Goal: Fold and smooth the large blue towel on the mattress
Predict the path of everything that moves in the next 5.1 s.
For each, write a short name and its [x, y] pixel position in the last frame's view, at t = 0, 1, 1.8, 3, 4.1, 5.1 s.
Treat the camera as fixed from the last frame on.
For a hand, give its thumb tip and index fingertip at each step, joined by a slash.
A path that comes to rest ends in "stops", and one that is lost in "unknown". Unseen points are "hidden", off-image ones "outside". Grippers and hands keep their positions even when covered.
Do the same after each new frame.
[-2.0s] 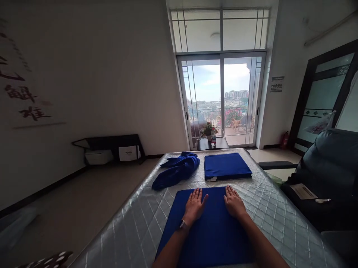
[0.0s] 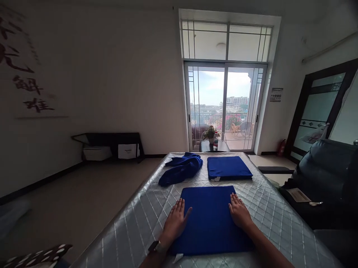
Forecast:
left hand: [189, 212]/[186, 201] [239, 231]/[236, 214] [188, 236]/[183, 219] [192, 211]/[188, 200] unknown
right hand: [230, 206]/[231, 196] [236, 230]/[235, 216] [233, 223]/[233, 211] [231, 212]/[232, 202] [227, 195]/[228, 187] [227, 194]/[228, 187]

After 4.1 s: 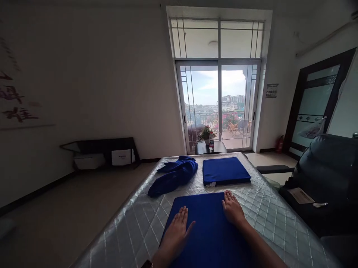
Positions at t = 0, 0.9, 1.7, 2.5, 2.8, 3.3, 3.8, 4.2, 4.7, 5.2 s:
right hand: [224, 202]/[225, 193] [224, 202]/[225, 193] [227, 212]/[225, 200] [228, 221]/[229, 208] [230, 225]/[229, 211] [230, 224]/[229, 210] [231, 239]/[230, 222] [233, 254]/[233, 233] [232, 254]/[233, 234] outside

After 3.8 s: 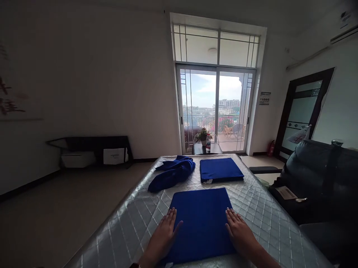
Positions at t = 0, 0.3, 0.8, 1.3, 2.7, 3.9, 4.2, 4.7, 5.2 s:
folded blue towel: [200, 222] [200, 222] [200, 222] [200, 222] [215, 203] [221, 168] stops
left hand: [182, 224]/[178, 210] [230, 234]/[228, 216] [176, 239]/[180, 223] outside/[163, 265] [172, 193]/[173, 194] [203, 176]/[206, 177] [203, 180]/[206, 178] [173, 175]/[171, 174] [169, 148]/[169, 148]
right hand: [225, 224]/[225, 211] [226, 236]/[226, 221] [226, 236]/[227, 221] [245, 251]/[238, 256] [257, 185]/[252, 181] [242, 174]/[239, 174] [240, 176]/[238, 174] [236, 177]/[234, 174] [236, 178]/[234, 174]

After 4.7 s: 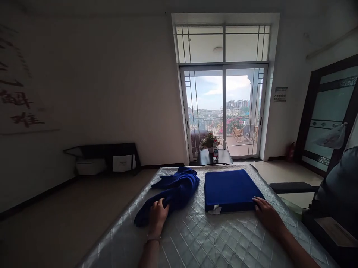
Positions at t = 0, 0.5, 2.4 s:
large blue towel: [161, 201] [162, 196] outside
left hand: [168, 200]/[166, 198] [162, 164]/[163, 164] unknown
right hand: [256, 206]/[252, 199] [257, 207]/[252, 199] outside

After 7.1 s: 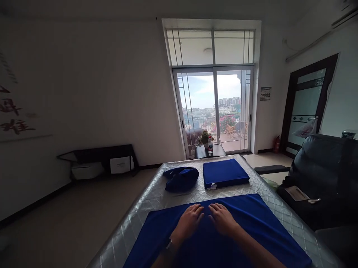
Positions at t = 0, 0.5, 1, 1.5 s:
left hand: [202, 215]/[204, 209] [161, 221]/[163, 211] [154, 225]/[158, 215] [157, 221]/[154, 212]
right hand: [209, 218]/[206, 208] [238, 205]/[237, 197] [253, 204]/[254, 196] [254, 204]/[254, 196]

